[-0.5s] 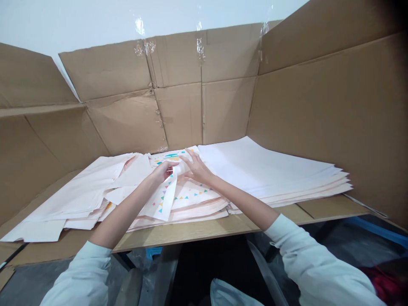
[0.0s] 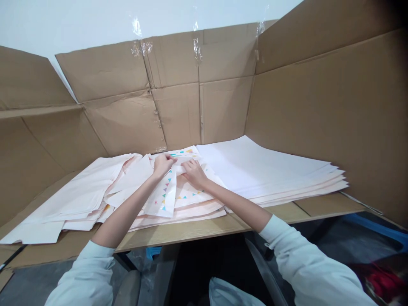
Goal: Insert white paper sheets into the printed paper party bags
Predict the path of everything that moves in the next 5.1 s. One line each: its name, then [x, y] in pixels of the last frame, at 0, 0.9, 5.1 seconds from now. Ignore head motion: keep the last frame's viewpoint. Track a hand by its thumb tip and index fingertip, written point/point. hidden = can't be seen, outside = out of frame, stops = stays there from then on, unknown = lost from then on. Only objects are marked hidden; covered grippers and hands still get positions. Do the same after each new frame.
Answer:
printed birthday paper bag: [167, 185] [173, 166] [133, 188]
left hand: [176, 160]/[174, 163] [165, 137]/[163, 138] unknown
right hand: [183, 172]/[182, 167] [199, 176]/[197, 178] [176, 181]/[173, 181]

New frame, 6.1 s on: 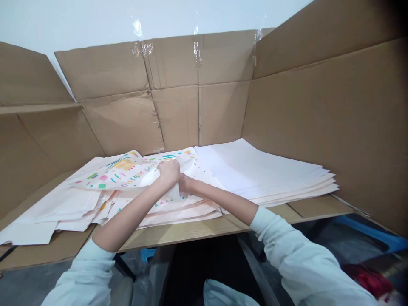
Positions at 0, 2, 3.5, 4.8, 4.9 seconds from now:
white paper sheet: [250, 167] [221, 164] [213, 172] [236, 171] [236, 171]
left hand: [179, 174]/[175, 167] [169, 165]/[169, 162] [165, 166]/[166, 162] [178, 183]/[177, 184] [177, 184]/[177, 186]
right hand: [172, 191]/[166, 183] [282, 170]/[270, 163] [244, 186]/[221, 178] [188, 189]/[185, 190] unknown

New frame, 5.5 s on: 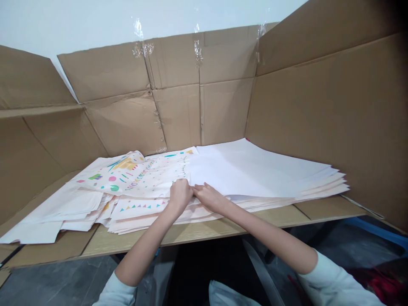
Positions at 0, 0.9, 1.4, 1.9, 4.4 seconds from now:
printed birthday paper bag: [133, 175] [133, 174] [136, 175] [138, 176] [160, 173]
white paper sheet: [236, 173] [224, 174] [222, 177] [221, 182] [237, 181]
left hand: [186, 185]/[186, 188] [185, 175]/[186, 174] unknown
right hand: [198, 194]/[193, 194] [216, 188]/[206, 184] [196, 197]/[189, 194] [251, 173]/[250, 175] [252, 186]/[250, 182]

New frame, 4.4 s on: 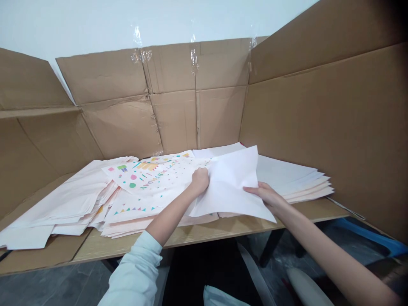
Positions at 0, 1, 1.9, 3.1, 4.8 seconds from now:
printed birthday paper bag: [156, 176] [171, 182] [179, 175] [183, 171] [194, 177]
white paper sheet: [231, 184] [270, 196] [238, 197] [208, 192] hidden
left hand: [203, 175]/[204, 176] [229, 180]/[230, 179] [226, 180]/[226, 174] [203, 182]/[202, 186] [200, 192]/[207, 186]
right hand: [244, 189]/[243, 185] [279, 195]/[273, 187] [245, 189]/[243, 181] [204, 199]/[207, 190] unknown

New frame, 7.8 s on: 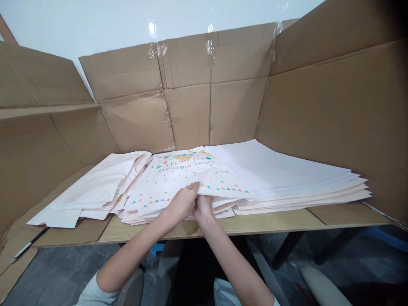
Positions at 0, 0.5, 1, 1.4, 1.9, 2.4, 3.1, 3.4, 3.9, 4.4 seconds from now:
left hand: [195, 196]/[201, 191] [193, 193]/[198, 188] [195, 190]/[201, 188] [192, 191]/[197, 190] [188, 192]/[193, 187] [179, 208]/[179, 190] [176, 206]/[175, 188] [182, 221]/[178, 192] [177, 215]/[175, 194] [175, 214]/[174, 195]
right hand: [194, 187]/[196, 184] [195, 190]/[196, 186] [194, 191]/[194, 188] [193, 190]/[194, 188] [190, 198]/[189, 193] [225, 195]/[220, 187] [218, 193]/[213, 186] [233, 170]/[227, 172] unknown

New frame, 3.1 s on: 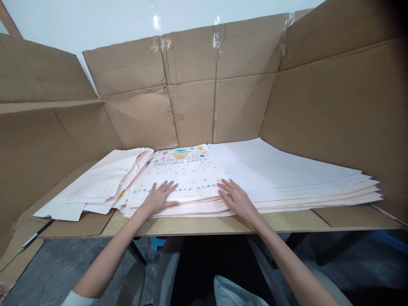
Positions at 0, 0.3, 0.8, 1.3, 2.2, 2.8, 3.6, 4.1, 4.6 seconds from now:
left hand: [178, 203]/[178, 185] [184, 218]/[180, 189] [179, 212]/[177, 191] [177, 211]/[176, 192] [180, 213]/[178, 192] [182, 211]/[180, 192] [128, 183]/[122, 179] [117, 177]/[119, 177] unknown
right hand: [221, 191]/[216, 185] [236, 169]/[231, 170] unknown

